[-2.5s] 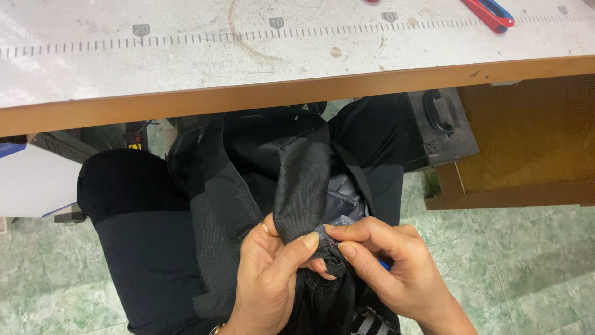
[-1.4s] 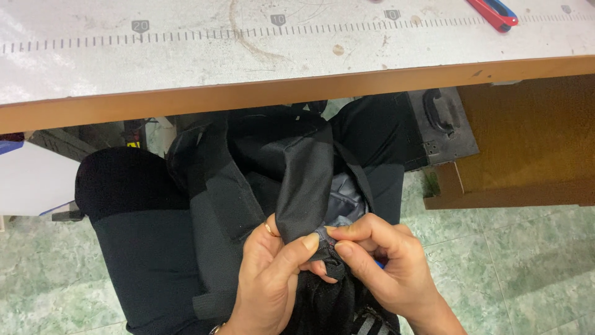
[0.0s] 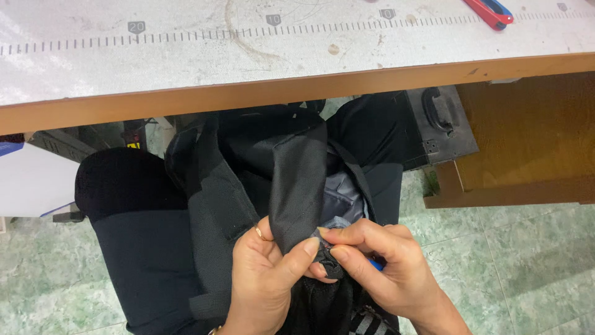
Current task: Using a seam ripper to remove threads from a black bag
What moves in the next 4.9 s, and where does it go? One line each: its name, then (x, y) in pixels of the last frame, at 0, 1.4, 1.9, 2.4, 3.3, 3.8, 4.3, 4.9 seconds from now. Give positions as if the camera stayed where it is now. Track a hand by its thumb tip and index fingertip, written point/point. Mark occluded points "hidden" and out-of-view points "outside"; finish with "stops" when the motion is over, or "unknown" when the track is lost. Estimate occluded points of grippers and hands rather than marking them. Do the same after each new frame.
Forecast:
blue-handled seam ripper: (373, 263) (370, 265) (371, 267) (367, 266) (360, 267) (354, 253) (391, 251) (374, 271)
left hand: (317, 243)/(312, 236) (311, 245)/(308, 238) (309, 247)/(311, 241) (308, 247)/(309, 242) (307, 245)/(306, 237) (316, 245)/(308, 243) (314, 238)/(308, 223) (315, 239)/(311, 226)
right hand: (336, 251)/(324, 235) (332, 254)/(323, 239) (333, 259)/(324, 243) (327, 256)/(325, 245) (329, 251)/(316, 233) (325, 237)/(324, 240) (356, 234)/(335, 225) (343, 244)/(327, 219)

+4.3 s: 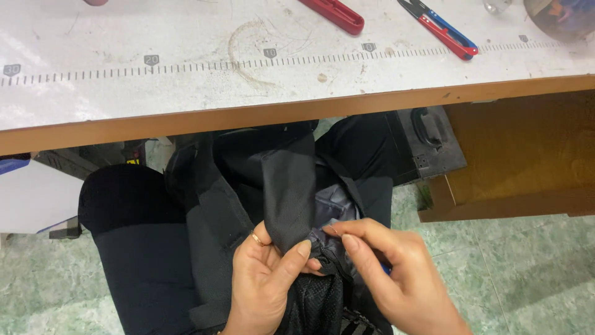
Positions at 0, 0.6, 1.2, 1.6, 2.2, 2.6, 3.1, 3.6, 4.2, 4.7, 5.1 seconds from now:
blue-handled seam ripper: (377, 256) (363, 276) (358, 253) (341, 240) (366, 249) (364, 274) (384, 282) (369, 272) (365, 271) (363, 266) (362, 266)
right hand: (345, 241)/(327, 233) (334, 250)/(320, 228) (331, 245)/(332, 236) (329, 242)/(349, 255) (343, 234)/(321, 226) (331, 254)/(316, 228) (346, 255)/(325, 237) (336, 249)/(318, 227) (332, 249)/(312, 228) (328, 245)/(312, 234) (329, 242)/(313, 233)

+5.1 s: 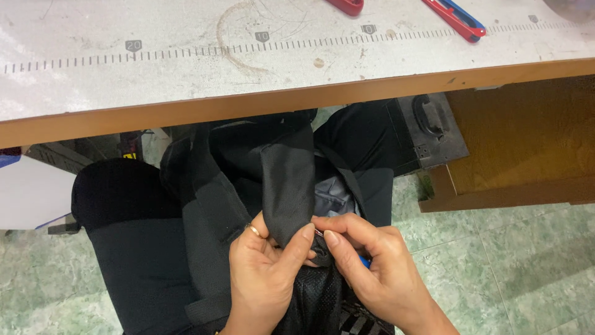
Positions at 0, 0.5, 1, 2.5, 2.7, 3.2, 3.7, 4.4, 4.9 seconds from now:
left hand: (311, 229)/(308, 227) (305, 229)/(301, 228) (304, 233)/(301, 230) (302, 237)/(301, 235) (302, 238)/(301, 234) (305, 237)/(303, 233) (302, 238)/(300, 235) (302, 239)/(300, 237) (307, 242)/(306, 236)
right hand: (327, 236)/(311, 227) (326, 235)/(311, 226) (327, 238)/(311, 230) (328, 239)/(318, 236) (328, 240)/(318, 236) (330, 239)/(316, 236) (328, 242)/(319, 237) (325, 239)/(323, 240) (322, 242)/(325, 244)

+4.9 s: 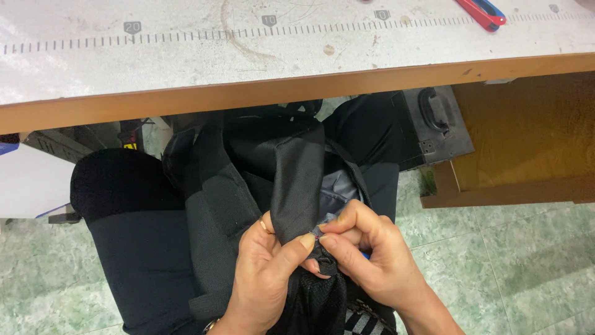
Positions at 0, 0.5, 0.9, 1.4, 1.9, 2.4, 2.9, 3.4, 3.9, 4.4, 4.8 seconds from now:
blue-handled seam ripper: (363, 254) (355, 247) (368, 235) (355, 236) (356, 230) (358, 232) (361, 236) (361, 231) (370, 265) (369, 261) (366, 251)
right hand: (326, 239)/(330, 241) (320, 230)/(334, 242) (334, 231)/(328, 228) (333, 237)/(339, 243) (332, 234)/(335, 241) (332, 228)/(333, 232) (327, 235)/(330, 230) (332, 226)/(330, 227) (338, 244)/(322, 222) (336, 237)/(321, 225) (337, 231)/(322, 227)

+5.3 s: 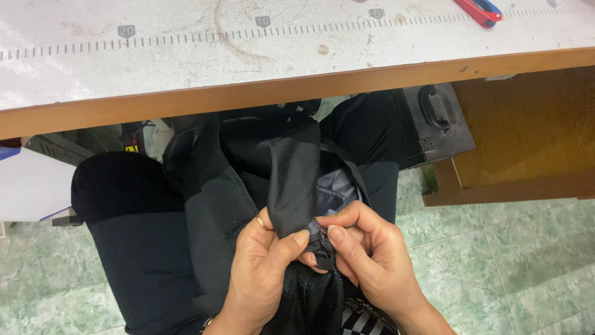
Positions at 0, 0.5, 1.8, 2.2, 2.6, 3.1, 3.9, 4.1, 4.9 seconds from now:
blue-handled seam ripper: (362, 250) (360, 254) (378, 276) (367, 264) (368, 270) (366, 266) (370, 267) (372, 268) (368, 263)
right hand: (333, 231)/(321, 228) (332, 237)/(322, 233) (341, 248)/(321, 231) (334, 242)/(315, 224) (331, 244)/(313, 228) (332, 242)/(314, 231) stops

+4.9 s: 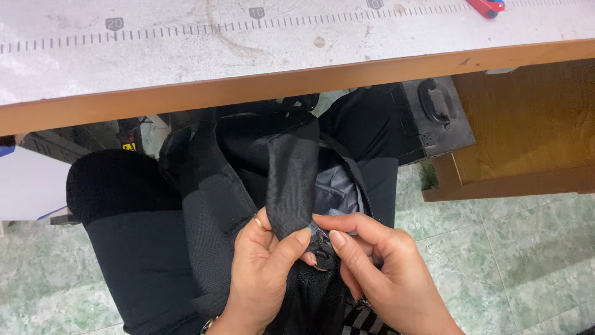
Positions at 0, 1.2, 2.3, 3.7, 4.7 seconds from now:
blue-handled seam ripper: (367, 261) (364, 273) (361, 266) (360, 251) (362, 251)
right hand: (335, 240)/(313, 224) (326, 250)/(311, 226) (328, 239)/(316, 226) (333, 234)/(318, 226) (334, 233)/(318, 228)

